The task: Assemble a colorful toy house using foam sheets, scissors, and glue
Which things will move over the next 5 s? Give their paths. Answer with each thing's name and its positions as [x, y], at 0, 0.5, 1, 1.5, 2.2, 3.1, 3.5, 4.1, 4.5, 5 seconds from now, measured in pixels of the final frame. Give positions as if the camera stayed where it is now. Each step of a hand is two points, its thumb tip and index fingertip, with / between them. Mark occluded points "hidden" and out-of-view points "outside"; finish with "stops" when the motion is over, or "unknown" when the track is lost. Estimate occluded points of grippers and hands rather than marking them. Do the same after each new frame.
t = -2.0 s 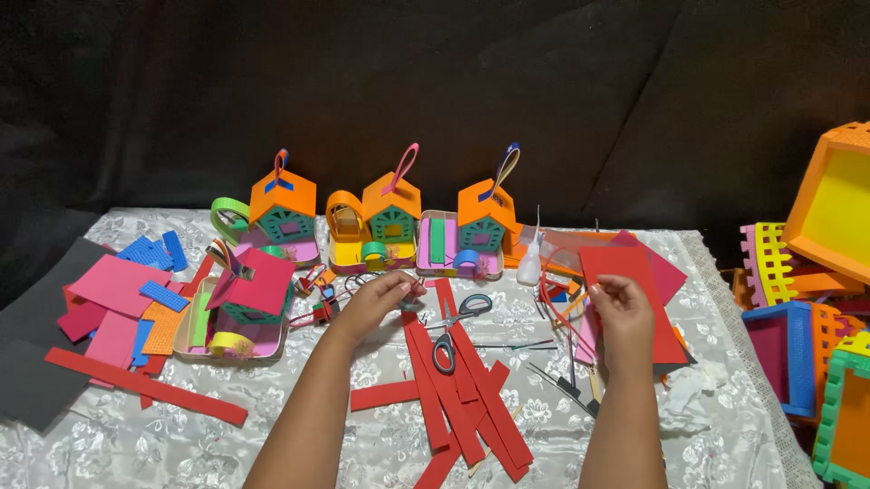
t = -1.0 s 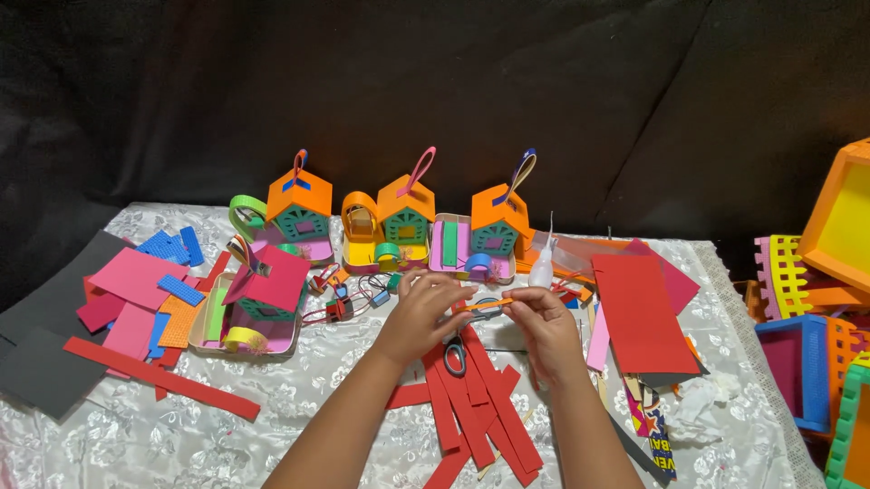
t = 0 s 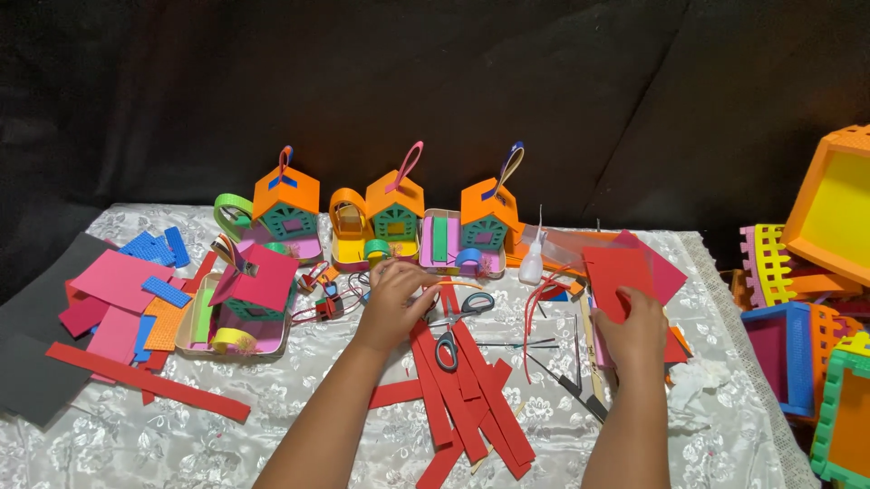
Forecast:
thin orange strip: [442, 283] [452, 281] [455, 279] [458, 282] [474, 303] [452, 299] [459, 296] [460, 277] [415, 263] [412, 280]
small blue piece: hidden hidden hidden hidden hidden [457, 288] [458, 291] [483, 277] [488, 315] [488, 315]
left hand: [438, 291]/[440, 282] [436, 290]/[440, 282] [436, 288]/[439, 280] [438, 289]/[440, 279] [454, 309]/[454, 301] [457, 304]/[456, 295] [458, 297]/[463, 291] [438, 277]/[444, 270] [390, 252]/[395, 250] [403, 258]/[405, 249]
right hand: [594, 310]/[623, 289] [611, 311]/[599, 309] [593, 310]/[600, 312] [592, 311]/[600, 313] [583, 288]/[586, 288] [462, 285]/[458, 278] [466, 296]/[461, 289] [490, 283]/[488, 277] [496, 309]/[490, 308] [484, 312]/[477, 306]

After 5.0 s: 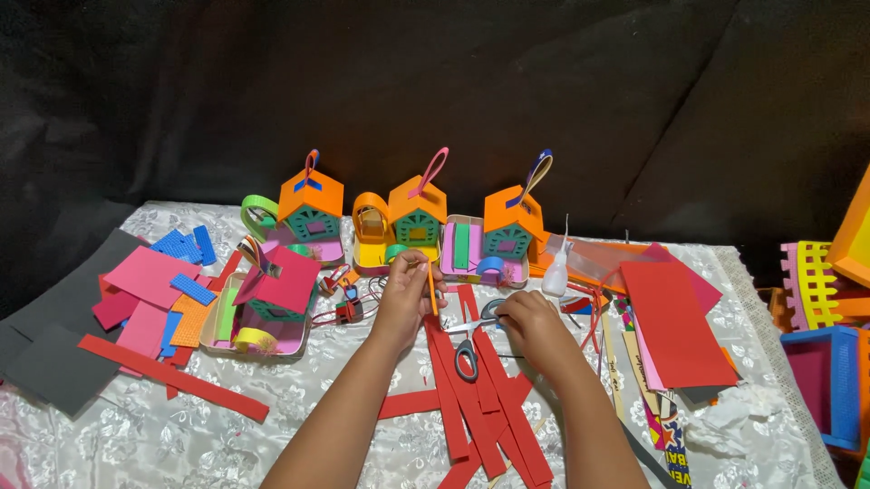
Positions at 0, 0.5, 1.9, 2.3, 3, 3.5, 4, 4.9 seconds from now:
gray-handled scissors: [473, 329] [521, 290] [494, 313] [494, 312] [507, 303] [519, 297] [518, 303] hidden
thin orange strip: [432, 288] [443, 284] [469, 290] [469, 290] [467, 290] [458, 315] [465, 316] [478, 312]
small blue piece: [509, 326] [509, 326] [509, 326] [509, 326] [509, 326] [509, 326] [509, 326] [492, 295]
left hand: [424, 265]/[426, 256] [431, 269]/[428, 252] [464, 294]/[472, 281] [462, 294]/[471, 281] [460, 291]/[468, 281] [461, 293]/[467, 283] [462, 295]/[467, 286] [467, 297]/[472, 286]
right hand: [505, 323]/[498, 317] [528, 294]/[516, 287] [486, 332]/[496, 327] [489, 331]/[496, 327] [499, 323]/[507, 312] [530, 308]/[529, 288] [529, 312]/[525, 297] [497, 307]/[500, 300]

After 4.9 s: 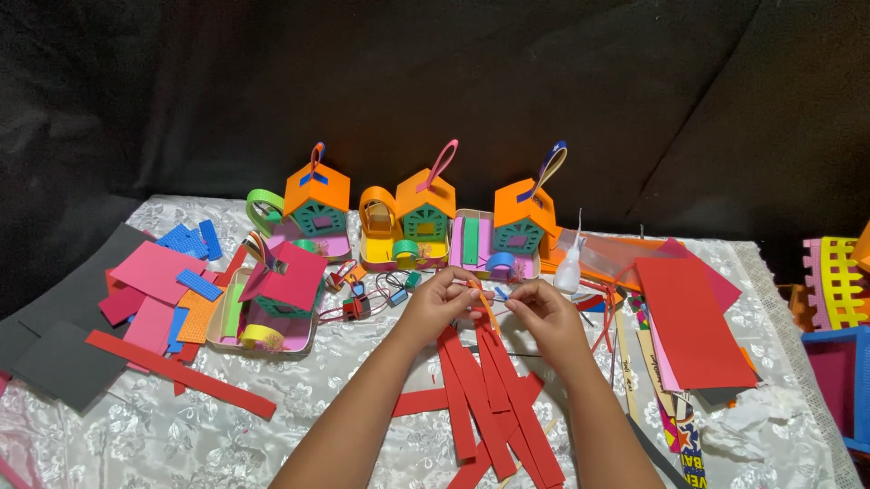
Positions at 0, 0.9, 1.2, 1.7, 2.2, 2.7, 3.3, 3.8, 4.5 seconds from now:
right hand: [508, 304]/[510, 297] [490, 309]/[492, 301] [496, 308]/[496, 298] stops

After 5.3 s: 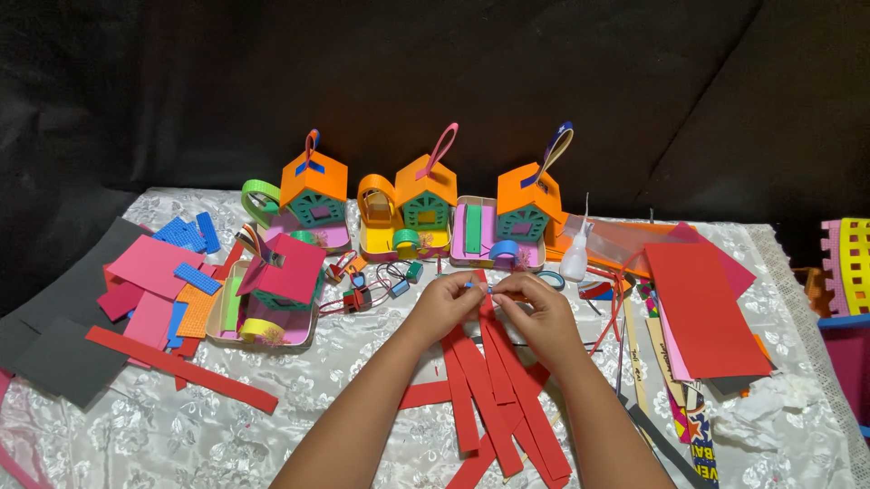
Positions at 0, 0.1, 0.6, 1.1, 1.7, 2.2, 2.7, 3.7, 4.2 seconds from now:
gray-handled scissors: [551, 278] [547, 281] [532, 290] [520, 289] [495, 306] [492, 306] [489, 307] [526, 288] [563, 287]
thin orange strip: [491, 289] [503, 288] [486, 272] [479, 256] [479, 253] [486, 266] [487, 265] [477, 286] hidden
small blue piece: [472, 284] [468, 282] [455, 272] [440, 262] [439, 262] [452, 269] stops
left hand: [482, 288]/[485, 300] [477, 286]/[479, 296] [464, 273]/[470, 284] [449, 257]/[457, 273] [448, 258]/[457, 271] [465, 267]/[472, 278] [465, 266]/[473, 278] [465, 269]/[472, 277] [467, 273]/[474, 281]
right hand: [497, 298]/[492, 291] [513, 284]/[506, 281] [545, 304]/[544, 286] [510, 298]/[516, 297] [484, 301]/[483, 321] [481, 301]/[479, 319] [479, 305]/[481, 327] [538, 291]/[541, 275] [508, 294]/[503, 283]

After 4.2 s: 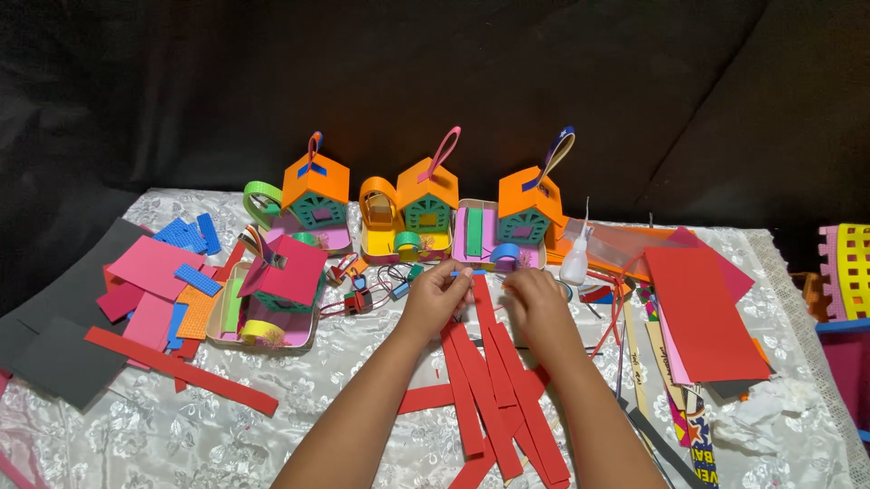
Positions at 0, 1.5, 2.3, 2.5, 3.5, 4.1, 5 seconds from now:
thin orange strip: hidden hidden [490, 287] [490, 287] [489, 284] [551, 268] hidden
small blue piece: [459, 273] [496, 288] hidden hidden hidden [500, 291] [493, 299]
left hand: [467, 275]/[475, 282] [488, 291]/[493, 281] [489, 295]/[494, 284] [489, 295]/[495, 285] [485, 288]/[489, 283] [485, 291]/[489, 284] [496, 305]/[499, 296]
right hand: [508, 296]/[504, 285] [519, 291]/[514, 279] [504, 295]/[495, 291] [505, 295]/[496, 291] [502, 294]/[496, 287] [559, 274]/[553, 270] [500, 311]/[515, 306]

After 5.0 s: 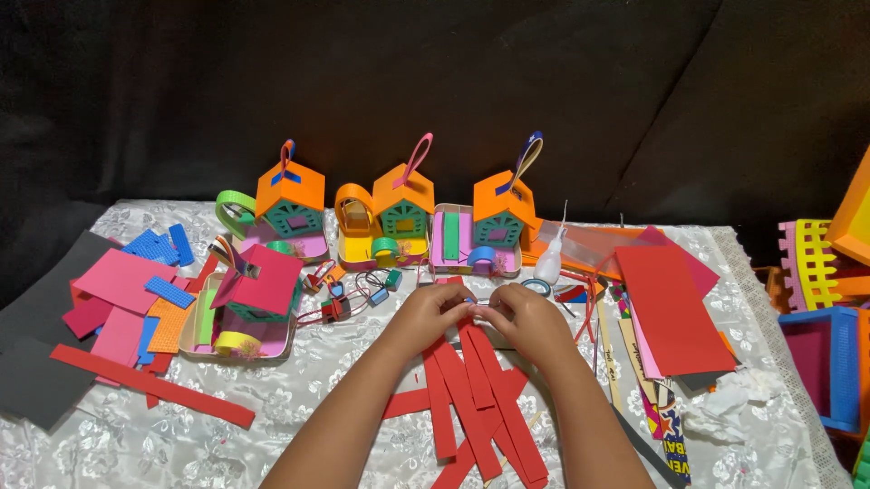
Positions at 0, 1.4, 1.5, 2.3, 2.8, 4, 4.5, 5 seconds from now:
small blue piece: [470, 302] [500, 295] stops
large red foam sheet: [673, 310] [673, 310] [673, 310] [673, 310] [673, 310] [668, 291] [693, 313] [693, 313]
light pink foam strip: [644, 345] [644, 345] [644, 345] [644, 345] [644, 345] [647, 304] [623, 318] [624, 310]
left hand: [473, 307]/[476, 298] [474, 314]/[479, 313] [474, 314]/[479, 313] [475, 314]/[479, 312] [475, 315]/[479, 313] [472, 319]/[477, 317] stops
right hand: [478, 313]/[493, 307] [527, 309]/[525, 294] [524, 310]/[523, 298] [567, 292]/[565, 284] [529, 289]/[531, 291] [653, 349]/[675, 356] [633, 340]/[650, 345] [656, 339]/[650, 332]

